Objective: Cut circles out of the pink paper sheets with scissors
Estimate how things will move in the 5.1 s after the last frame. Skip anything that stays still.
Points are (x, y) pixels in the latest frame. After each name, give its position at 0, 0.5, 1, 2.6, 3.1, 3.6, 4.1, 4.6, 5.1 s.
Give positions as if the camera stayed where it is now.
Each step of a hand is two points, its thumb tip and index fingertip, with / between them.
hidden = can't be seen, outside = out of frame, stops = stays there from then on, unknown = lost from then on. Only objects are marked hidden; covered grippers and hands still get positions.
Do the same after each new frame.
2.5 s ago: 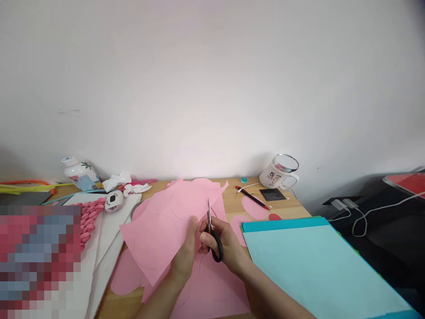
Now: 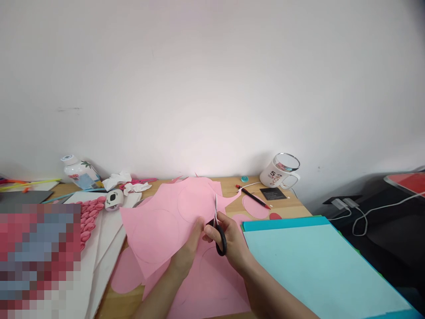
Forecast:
pink paper sheet with traced circles: (171, 220) (171, 218) (169, 217) (173, 213) (172, 213) (171, 213) (171, 212) (171, 211) (177, 206)
left hand: (205, 219)/(210, 231) (203, 216)/(209, 235) (205, 219)/(200, 213) (204, 218)/(202, 235) (206, 220)/(207, 218) (206, 221)/(206, 219) (205, 220)/(204, 219) (208, 219)/(205, 239) (203, 217)/(201, 220)
right hand: (203, 226)/(206, 229) (201, 228)/(210, 232) (197, 233)/(212, 234) (195, 236)/(208, 236) (199, 235)/(209, 228) (197, 235)/(212, 232) (197, 234)/(214, 232) (196, 234)/(209, 230) (195, 235)/(207, 232)

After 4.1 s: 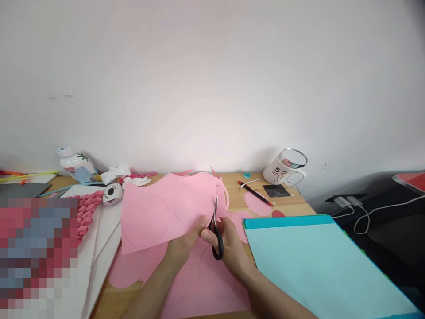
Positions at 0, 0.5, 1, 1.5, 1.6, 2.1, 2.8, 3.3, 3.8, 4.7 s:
pink paper sheet with traced circles: (170, 208) (170, 208) (176, 203) (173, 203) (175, 203) (174, 202) (174, 201) stops
left hand: (205, 217)/(204, 216) (208, 217)/(205, 237) (203, 214)/(201, 217) (204, 216)/(203, 221) (203, 216)/(203, 221) (204, 216)/(202, 211) (203, 216)/(202, 225) (203, 214)/(201, 212) (204, 216)/(202, 216) (203, 216)/(201, 212)
right hand: (196, 233)/(214, 230) (196, 233)/(209, 227) (194, 233)/(207, 229) (197, 233)/(211, 223) (197, 233)/(212, 223) (196, 234)/(208, 219) (196, 231)/(205, 219) (194, 234)/(206, 226) (196, 234)/(208, 229) (199, 234)/(205, 232)

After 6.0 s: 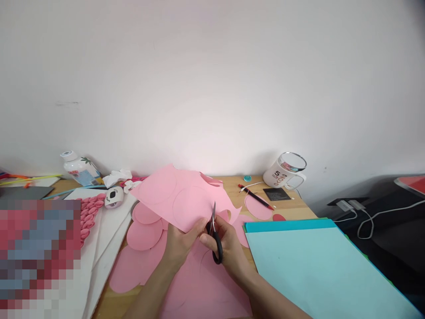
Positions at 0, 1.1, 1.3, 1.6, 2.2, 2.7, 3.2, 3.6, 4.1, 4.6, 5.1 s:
pink paper sheet with traced circles: (178, 197) (179, 196) (179, 195) (180, 195) (182, 196) (185, 194) (182, 195) (186, 198) stops
left hand: (204, 219)/(200, 209) (204, 218)/(201, 211) (204, 218)/(203, 214) (203, 218)/(202, 219) (203, 218)/(201, 224) (199, 214)/(195, 212) (202, 217)/(201, 231) (203, 220)/(203, 221) (202, 219)/(203, 218) (203, 220)/(203, 222) (203, 219)/(202, 230)

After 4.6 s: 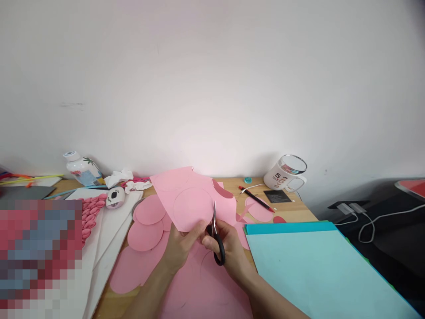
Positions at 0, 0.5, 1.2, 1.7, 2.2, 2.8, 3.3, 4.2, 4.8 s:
left hand: (204, 221)/(204, 224) (204, 220)/(203, 231) (201, 216)/(201, 218) (203, 220)/(203, 226) (203, 220)/(202, 230) (202, 220)/(201, 225) (201, 219)/(199, 229) (202, 219)/(202, 215) (202, 219)/(197, 203)

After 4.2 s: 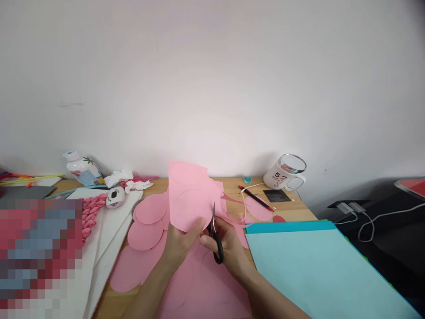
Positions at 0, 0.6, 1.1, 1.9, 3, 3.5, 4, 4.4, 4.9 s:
left hand: (202, 218)/(201, 214) (202, 218)/(196, 202) (201, 218)/(195, 202) (203, 220)/(202, 219) (201, 218)/(194, 201) (199, 216)/(198, 208) (203, 218)/(200, 210) (203, 217)/(199, 208) (201, 217)/(195, 202)

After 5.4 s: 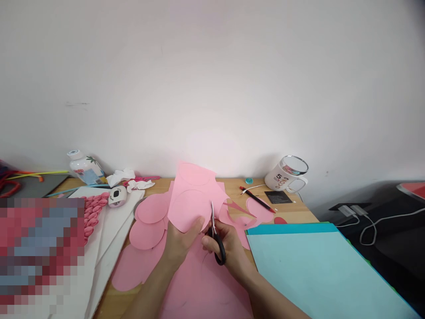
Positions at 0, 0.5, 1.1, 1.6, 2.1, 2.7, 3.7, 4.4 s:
pink paper sheet with traced circles: (195, 195) (196, 194) (199, 194) (199, 192) (200, 191) (202, 191) (206, 195) (205, 197)
right hand: (198, 240)/(206, 238) (197, 239)/(206, 240) (196, 242)/(214, 241) (197, 241)/(215, 240) (198, 240)/(212, 241) (198, 241)/(206, 236) (198, 241)/(213, 245) (199, 241)/(209, 241)

